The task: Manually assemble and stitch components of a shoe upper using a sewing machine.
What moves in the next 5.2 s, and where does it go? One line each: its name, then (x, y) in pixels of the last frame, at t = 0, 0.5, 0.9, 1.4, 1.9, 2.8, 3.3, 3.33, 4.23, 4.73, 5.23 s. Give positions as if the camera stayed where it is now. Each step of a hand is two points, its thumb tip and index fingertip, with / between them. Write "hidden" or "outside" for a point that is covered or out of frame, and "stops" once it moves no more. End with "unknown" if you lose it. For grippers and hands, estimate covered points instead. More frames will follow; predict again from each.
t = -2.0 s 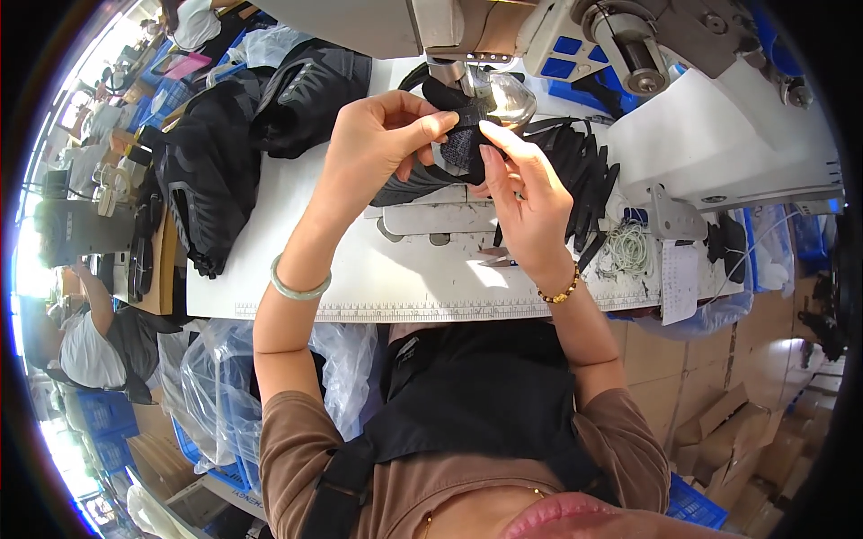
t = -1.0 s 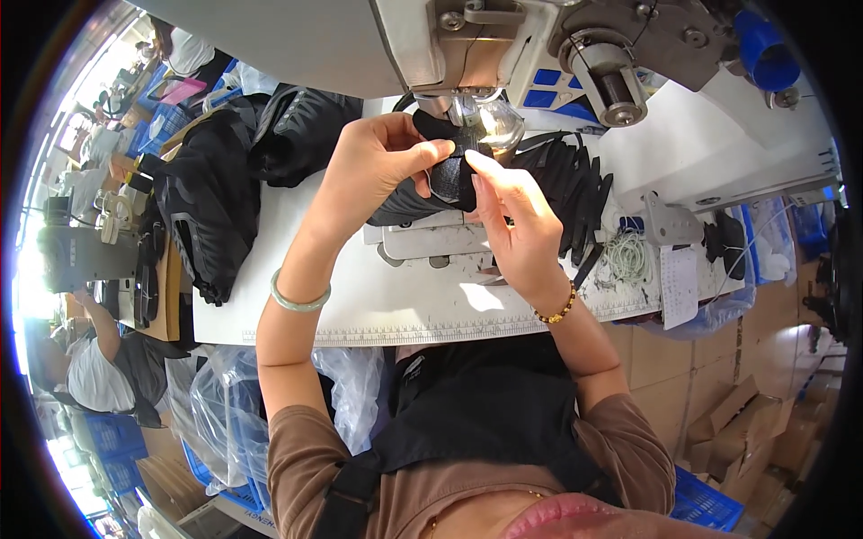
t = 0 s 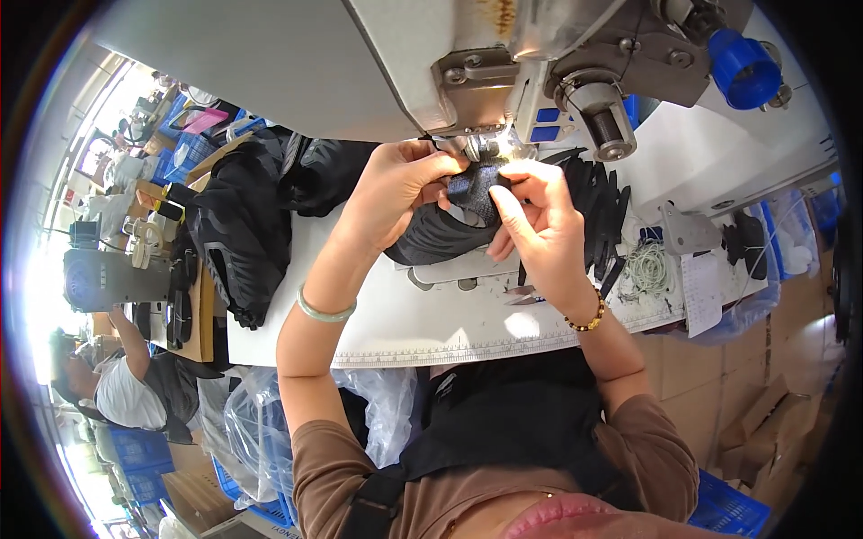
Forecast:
black shoe upper: (445, 226) (438, 227) (448, 227) (446, 228) (354, 258) (368, 261) (357, 281) (364, 281) (242, 237) stops
black shoe upper: (324, 175) (324, 175) (324, 175) (324, 175) (324, 175) (324, 175) (324, 175) (324, 175) (324, 175) (332, 150) (335, 264)
black webbing strip: (475, 166) hidden hidden hidden (358, 254) (394, 288) (395, 335) (398, 355) hidden hidden hidden
blue-handled thread snips: (523, 296) (523, 296) (523, 296) (523, 296) (523, 296) (449, 276) (455, 318) (442, 325) (533, 301) stops
left hand: (456, 156)/(462, 160) (440, 139)/(453, 142) (453, 155)/(460, 160) (445, 154)/(448, 162) (285, 283)/(276, 272) (386, 284)/(395, 283) (338, 295)/(357, 273) (324, 293)/(339, 273) (200, 236)/(196, 234) (342, 144)/(315, 144) (321, 275)/(319, 251)
right hand: (495, 202)/(502, 172) (505, 196)/(526, 189) (504, 209)/(523, 193) (527, 196)/(545, 177) (370, 265)/(371, 248) (427, 304)/(390, 313) (412, 342)/(393, 335) (409, 355)/(388, 351) (295, 337)/(285, 326) (412, 304)/(390, 294) (415, 312)/(398, 262)

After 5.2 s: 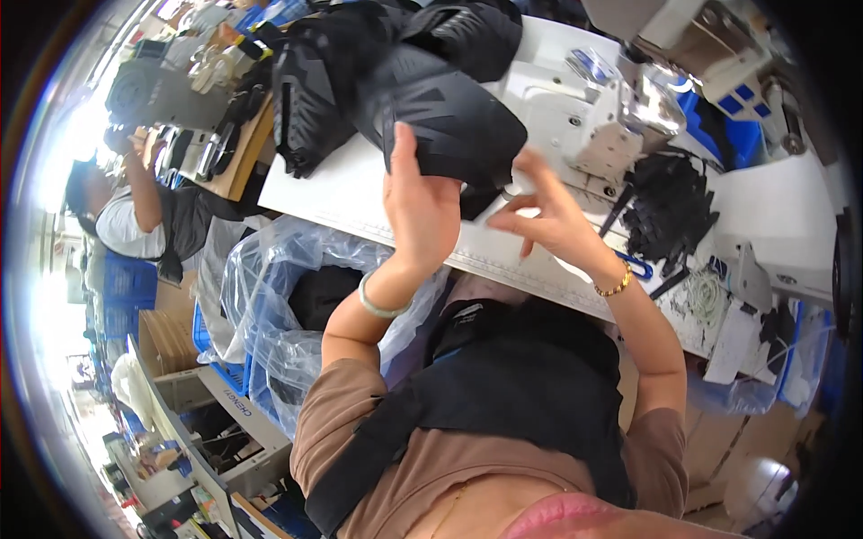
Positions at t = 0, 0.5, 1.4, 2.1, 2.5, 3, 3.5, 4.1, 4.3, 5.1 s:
black shoe upper: (445, 124) (556, 141) (587, 114) (579, 131) stops
black webbing strip: (615, 212) (615, 212) (615, 212) (601, 204) (628, 246) (615, 237) (610, 231) (589, 232) (584, 216) (621, 221)
left hand: (423, 130)/(432, 105) (553, 80)/(546, 90) (563, 154)/(564, 138) (573, 218)/(594, 207) (614, 230)/(641, 227) (613, 228)/(621, 217) (604, 223)/(612, 212) (585, 215)/(586, 215) (574, 204)/(578, 207) (606, 208)/(607, 207)
right hand: (499, 212)/(501, 158) (583, 155)/(581, 175) (644, 198)/(644, 196) (604, 225)/(612, 228) (639, 251)/(636, 246) (635, 237)/(637, 229) (628, 228)/(632, 223) (599, 222)/(601, 213) (596, 229)/(607, 200) (622, 240)/(631, 209)

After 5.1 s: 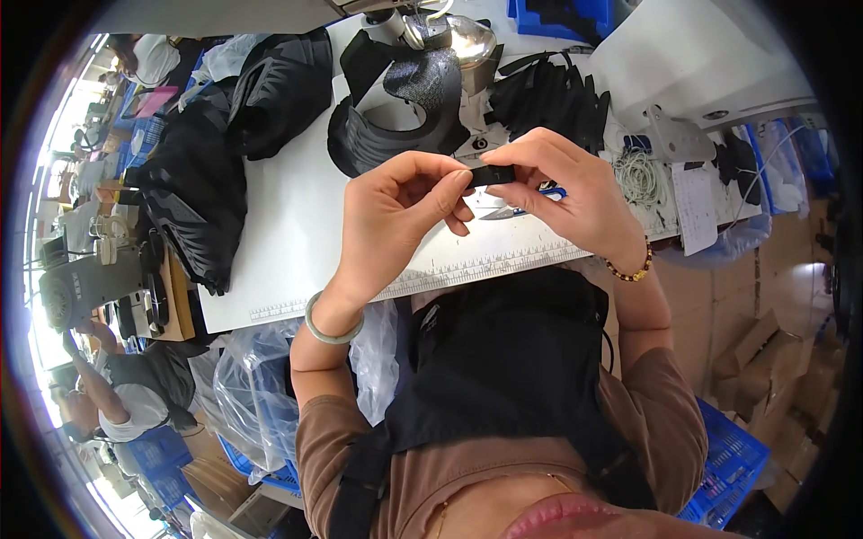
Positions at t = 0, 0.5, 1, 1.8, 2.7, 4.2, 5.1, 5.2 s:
black shoe upper: (398, 115) (398, 115) (398, 115) (404, 117) (411, 119) (399, 134) (404, 141) (406, 141)
black webbing strip: (491, 175) (490, 163) (478, 159) (356, 90) (431, 80) (421, 61) (393, 64) (395, 65)
left hand: (461, 177)/(466, 173) (464, 167)/(470, 161) (458, 170)/(461, 156) (336, 92)/(354, 98) (409, 76)/(410, 89) (399, 57)/(408, 60) (380, 43)/(393, 53) (378, 46)/(394, 52)
right hand: (501, 195)/(489, 161) (498, 184)/(490, 153) (502, 170)/(492, 149) (458, 82)/(491, 88) (463, 121)/(448, 86) (452, 109)/(442, 65) (463, 88)/(487, 75) (466, 88)/(489, 74)

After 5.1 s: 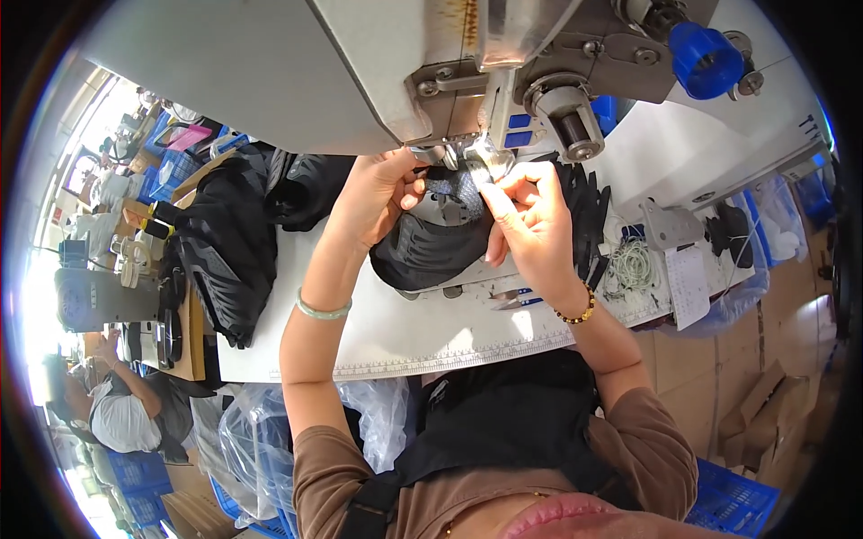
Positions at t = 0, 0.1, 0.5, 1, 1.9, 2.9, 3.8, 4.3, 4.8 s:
black shoe upper: (431, 236) (433, 236) (438, 241) (435, 247) (343, 282) (341, 302) (232, 252) stops
black shoe upper: (305, 189) (305, 189) (305, 189) (305, 189) (305, 189) (305, 189) (305, 189) (318, 164) (342, 274)
black webbing strip: (429, 170) (430, 170) (453, 171) (450, 173) (351, 277) (372, 360) hidden hidden hidden
blue-handled thread snips: (518, 299) (518, 299) (518, 299) (518, 299) (518, 299) (449, 328) (529, 299) stops
left hand: (418, 148)/(429, 158) (416, 150)/(430, 157) (431, 162)/(435, 172) (427, 169)/(419, 182) (362, 298)/(368, 286) (297, 315)/(325, 291) (185, 269)/(181, 271) (329, 158)/(306, 158) (318, 307)/(334, 286)
right hand: (487, 198)/(506, 186) (489, 199)/(508, 186) (490, 214)/(511, 201) (488, 200)/(479, 182) (364, 277)/(362, 262) (384, 358)/(367, 353) (278, 353)/(269, 343) (408, 322)/(387, 316) (407, 339)/(386, 315)

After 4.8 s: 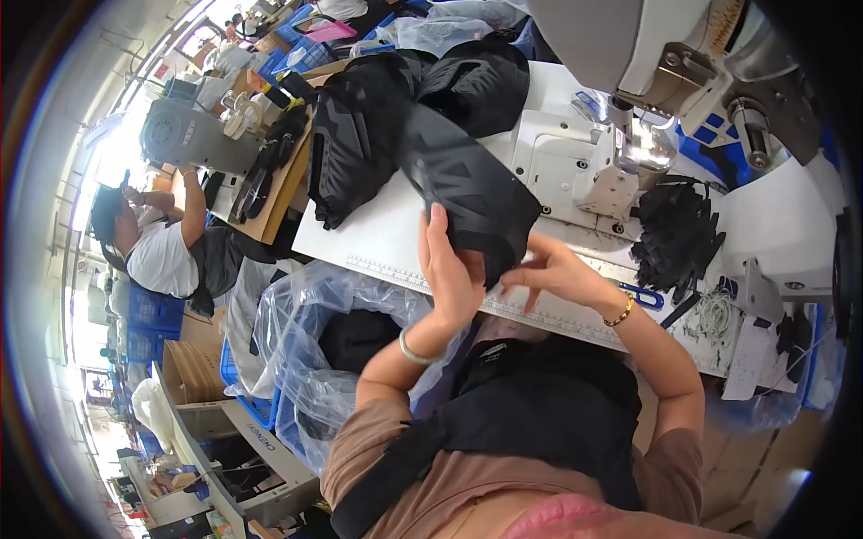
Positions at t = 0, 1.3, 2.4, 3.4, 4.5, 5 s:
black shoe upper: (469, 191) (588, 158) (571, 179) stops
black webbing strip: hidden (656, 171) (647, 167) (608, 254) (623, 274) (616, 269)
left hand: (434, 210)/(456, 199) (562, 198)/(568, 190) (550, 192)/(560, 179) (588, 264)/(603, 254) (613, 271)/(622, 257) (607, 270)/(612, 260)
right hand: (506, 276)/(492, 247) (654, 234)/(655, 227) (656, 141)/(662, 143) (643, 266)/(646, 270) (627, 274)/(633, 265) (621, 272)/(626, 263)

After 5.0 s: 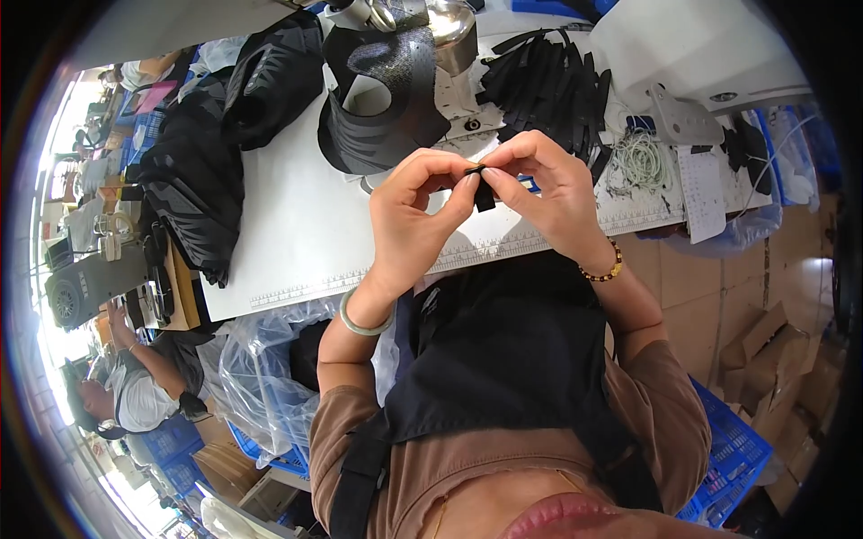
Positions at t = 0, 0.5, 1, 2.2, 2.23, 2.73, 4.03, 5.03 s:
black shoe upper: (380, 110) (380, 110) (380, 110) (395, 106) (394, 105) (398, 96) (388, 109) (391, 110)
black webbing strip: (480, 178) (462, 175) (482, 165) (418, 65) (416, 65) (425, 63) (407, 49) (397, 46)
left hand: (473, 183)/(472, 169) (445, 181)/(445, 172) (456, 167)/(466, 163) (388, 66)/(396, 71) (389, 66)/(397, 71) (398, 63)/(387, 73) (387, 44)/(386, 63) (371, 33)/(387, 41)
right hand: (490, 177)/(492, 164) (495, 172)/(489, 132) (495, 181)/(481, 145) (448, 106)/(432, 69) (450, 107)/(432, 68) (459, 113)/(435, 67) (447, 96)/(422, 58) (441, 83)/(461, 64)

